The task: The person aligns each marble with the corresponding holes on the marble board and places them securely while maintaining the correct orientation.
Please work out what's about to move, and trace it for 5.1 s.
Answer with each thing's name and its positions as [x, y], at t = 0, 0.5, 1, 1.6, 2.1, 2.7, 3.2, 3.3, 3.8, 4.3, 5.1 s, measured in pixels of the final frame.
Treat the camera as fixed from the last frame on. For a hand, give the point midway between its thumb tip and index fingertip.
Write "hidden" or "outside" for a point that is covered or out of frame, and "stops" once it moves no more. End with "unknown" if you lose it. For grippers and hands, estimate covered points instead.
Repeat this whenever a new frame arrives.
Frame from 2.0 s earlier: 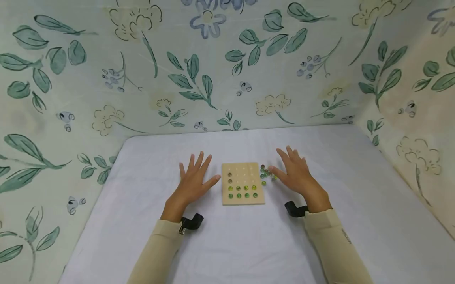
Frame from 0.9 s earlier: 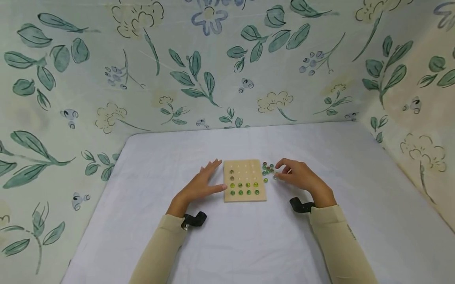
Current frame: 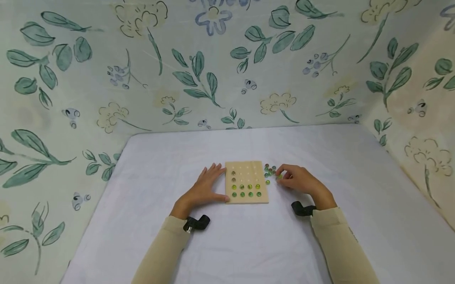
green glass marble: [278, 178] [278, 178] [278, 179] [277, 178] [278, 176] [277, 175] [267, 172] [264, 172] [256, 169] [245, 166] [235, 165]
right hand: [281, 179] [282, 180] [282, 181] [281, 180] [282, 179] [280, 176] [271, 174] [269, 174] [259, 170] [249, 167] [238, 166]

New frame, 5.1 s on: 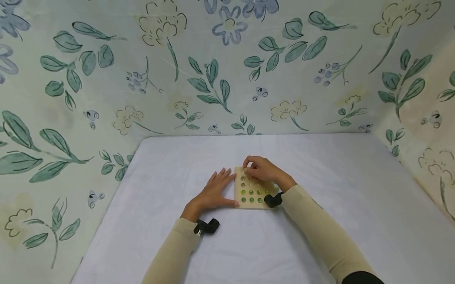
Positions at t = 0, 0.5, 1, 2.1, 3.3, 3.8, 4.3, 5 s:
right hand: [248, 171] [248, 172] [247, 171] [245, 171] [259, 168] [269, 169] [278, 171] [289, 175]

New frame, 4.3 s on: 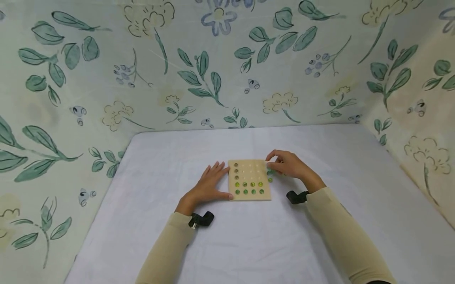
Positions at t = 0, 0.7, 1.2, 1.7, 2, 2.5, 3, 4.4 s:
right hand: [270, 163] [281, 168] [282, 169] stops

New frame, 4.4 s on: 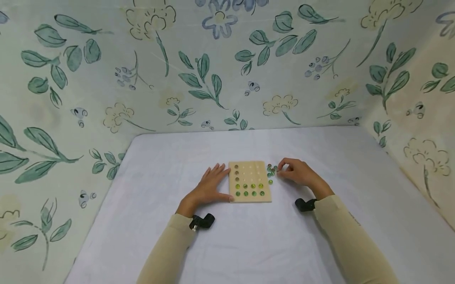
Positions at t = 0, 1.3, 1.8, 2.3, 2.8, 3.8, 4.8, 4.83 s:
dark amber glass marble: [279, 172] [271, 170] [260, 171] [251, 174] [249, 175] [245, 178] stops
right hand: [282, 173] [274, 170] [265, 172] [256, 175] [253, 175] [248, 179] stops

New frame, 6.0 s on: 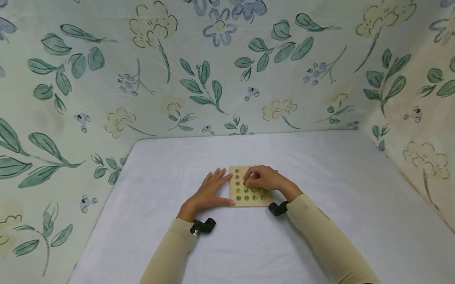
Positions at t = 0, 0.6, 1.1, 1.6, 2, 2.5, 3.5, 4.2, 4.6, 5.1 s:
right hand: [249, 183] [258, 177] [267, 174] [271, 172] [274, 170] [278, 171] [278, 175] [278, 173] [277, 173] [274, 173]

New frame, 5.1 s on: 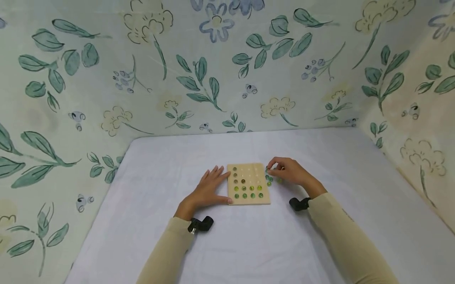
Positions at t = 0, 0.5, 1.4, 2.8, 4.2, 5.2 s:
dark olive glass marble: [267, 170] [263, 173] [254, 177] [250, 180] stops
right hand: [272, 171] [267, 173] [257, 179] [254, 181] [256, 175] [269, 169]

